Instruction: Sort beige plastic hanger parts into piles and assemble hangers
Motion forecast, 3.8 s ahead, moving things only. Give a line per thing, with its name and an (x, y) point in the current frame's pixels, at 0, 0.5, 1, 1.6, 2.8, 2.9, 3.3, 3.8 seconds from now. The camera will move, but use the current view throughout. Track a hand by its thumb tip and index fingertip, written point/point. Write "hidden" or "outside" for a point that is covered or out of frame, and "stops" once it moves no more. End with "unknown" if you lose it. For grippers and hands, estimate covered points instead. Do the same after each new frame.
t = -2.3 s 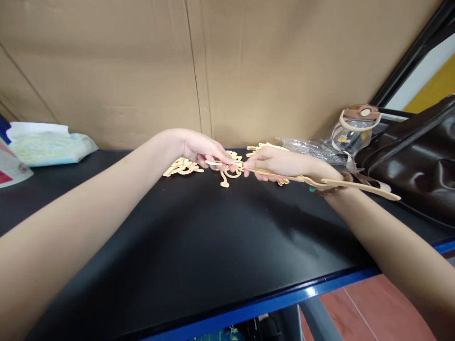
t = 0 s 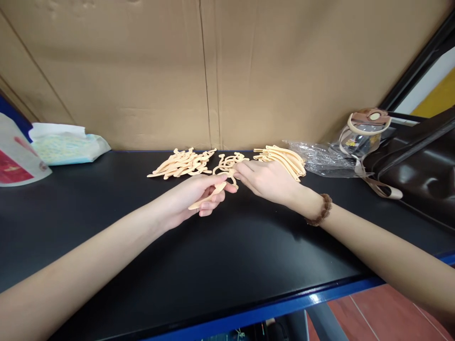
long beige hanger arm: (236, 172) (233, 177) (270, 148) hidden hidden hidden hidden hidden
beige S-shaped hanger clip: (215, 191) (217, 190) (176, 146) hidden hidden hidden hidden hidden
left hand: (228, 178)/(233, 194) (228, 179)/(228, 190) (185, 151)/(182, 165) (213, 173)/(213, 166) (214, 204)/(218, 201) (211, 204)/(214, 196) (219, 220)/(226, 195) (217, 215)/(226, 197)
right hand: (241, 174)/(242, 178) (249, 176)/(239, 176) (264, 149)/(267, 147) (262, 147)/(261, 143) (247, 204)/(239, 192) (246, 202)/(239, 191) (252, 209)/(240, 187) (251, 208)/(241, 188)

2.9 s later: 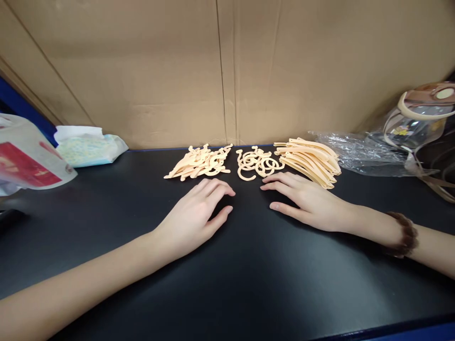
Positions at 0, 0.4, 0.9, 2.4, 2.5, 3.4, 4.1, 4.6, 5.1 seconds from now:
pair of beige S-shaped hanger clips: hidden hidden hidden (190, 167) (186, 164) (261, 240) (247, 236) stops
left hand: (233, 210)/(234, 199) (243, 229)/(248, 197) (240, 222)/(247, 200) (199, 166)/(202, 165) (193, 160)/(197, 156) (252, 244)/(275, 238) (247, 181)/(249, 167) (239, 181)/(242, 177) (242, 182)/(241, 166)
right hand: (273, 207)/(262, 193) (279, 215)/(263, 188) stops

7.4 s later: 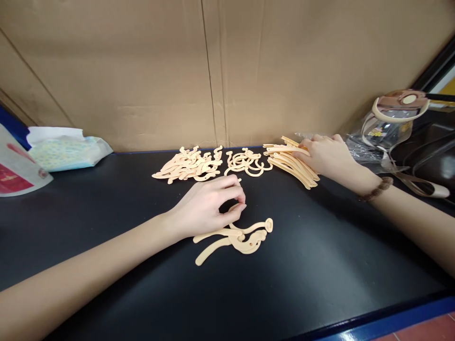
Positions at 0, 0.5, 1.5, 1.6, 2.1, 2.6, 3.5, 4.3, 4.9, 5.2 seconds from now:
long beige hanger arm: (293, 150) (293, 143) (266, 163) (264, 167) (246, 175) (247, 169) (253, 179) (243, 191) stops
long beige hanger arm: hidden hidden (259, 181) (258, 187) (254, 184) (252, 187) (255, 192) (242, 196) stops
left hand: (239, 204)/(239, 209) (239, 202)/(240, 208) (239, 191)/(248, 159) (241, 195)/(251, 163) (235, 182)/(233, 148) (239, 190)/(239, 187) (238, 194)/(246, 189) (237, 195)/(241, 196) (237, 193)/(241, 195) (235, 188)/(241, 193)
right hand: (294, 150)/(304, 149) (310, 145)/(309, 147) (267, 168)/(271, 170) (264, 172)/(266, 171) (263, 181)/(258, 171) (264, 174)/(262, 169) (261, 179)/(258, 183) (246, 235)/(236, 215) (244, 216)/(239, 214) (243, 217)/(239, 209)

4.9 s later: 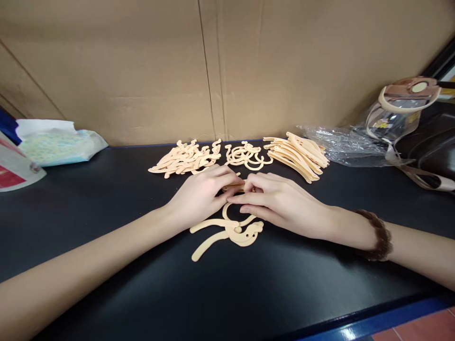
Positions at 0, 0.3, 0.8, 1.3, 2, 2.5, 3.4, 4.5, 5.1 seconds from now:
beige plastic hanger hook: (235, 222) (235, 221) (237, 222) (246, 220) (253, 190) (253, 192) (247, 179) (265, 157) (273, 144)
long beige hanger arm: (240, 187) (240, 187) (240, 187) (240, 187) (240, 187) (240, 187) (240, 187) (252, 194) (246, 177)
left hand: (236, 188)/(240, 190) (233, 183)/(240, 188) (231, 183)/(240, 187) (232, 184)/(240, 188) (248, 197)/(254, 167) (242, 190)/(248, 186) (226, 171)/(227, 171) (241, 193)/(243, 192) (237, 180)/(238, 178)
right hand: (243, 212)/(238, 209) (242, 212)/(238, 204) (241, 212)/(236, 205) (244, 199)/(248, 201) (258, 161)/(261, 171) (253, 171)/(250, 166) (249, 186)/(254, 195) (250, 175)/(250, 175) (256, 163)/(258, 169)

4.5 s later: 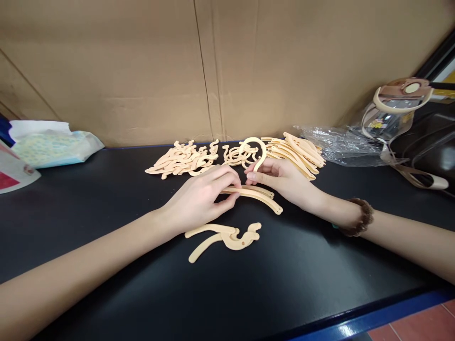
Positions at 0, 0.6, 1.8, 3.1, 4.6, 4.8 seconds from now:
beige plastic hanger hook: (261, 156) (269, 144) (269, 158) (261, 173) (255, 173) (254, 173)
long beige hanger arm: (249, 193) (242, 177) (232, 186) (223, 185) stops
left hand: (237, 192)/(240, 192) (233, 180)/(234, 178) (236, 187)/(229, 190) (242, 189)/(217, 199) (232, 187)/(226, 194) (230, 188)/(220, 198)
right hand: (246, 175)/(246, 175) (253, 162)/(254, 168) (248, 179)/(249, 178) (242, 184)/(242, 186) (250, 181)/(245, 162) (250, 180)/(246, 160)

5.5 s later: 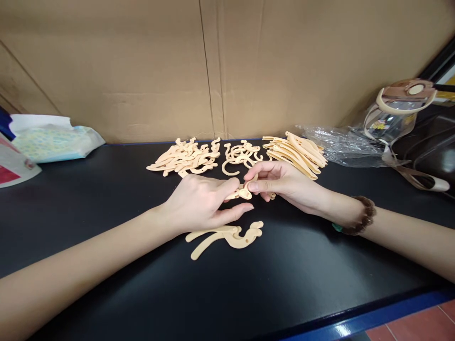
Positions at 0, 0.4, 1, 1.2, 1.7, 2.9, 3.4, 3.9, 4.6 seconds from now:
beige plastic hanger hook: (250, 185) (247, 192) (242, 199) (241, 201) (241, 198) (247, 186) (251, 178) (251, 181) (237, 167)
long beige hanger arm: (231, 196) (230, 197) (226, 200) (226, 202) (226, 207) (231, 206) (195, 174) (191, 173) (202, 175)
long beige hanger arm: (270, 195) (270, 195) (270, 195) (270, 195) (270, 195) (270, 195) hidden hidden (254, 174)
left hand: (249, 201)/(231, 196) (253, 202)/(229, 197) (244, 204)/(237, 198) (240, 205)/(229, 205) (237, 204)/(222, 213) (244, 205)/(225, 210) (247, 206)/(224, 208) (245, 199)/(228, 202) (231, 177)/(231, 175)
right hand: (246, 188)/(245, 182) (244, 191)/(243, 187) (242, 197)/(240, 202) (241, 200)/(241, 205) (239, 204)/(239, 210) (239, 202)/(240, 207) (239, 205)/(238, 209) (239, 193)/(245, 204) (250, 172)/(254, 169)

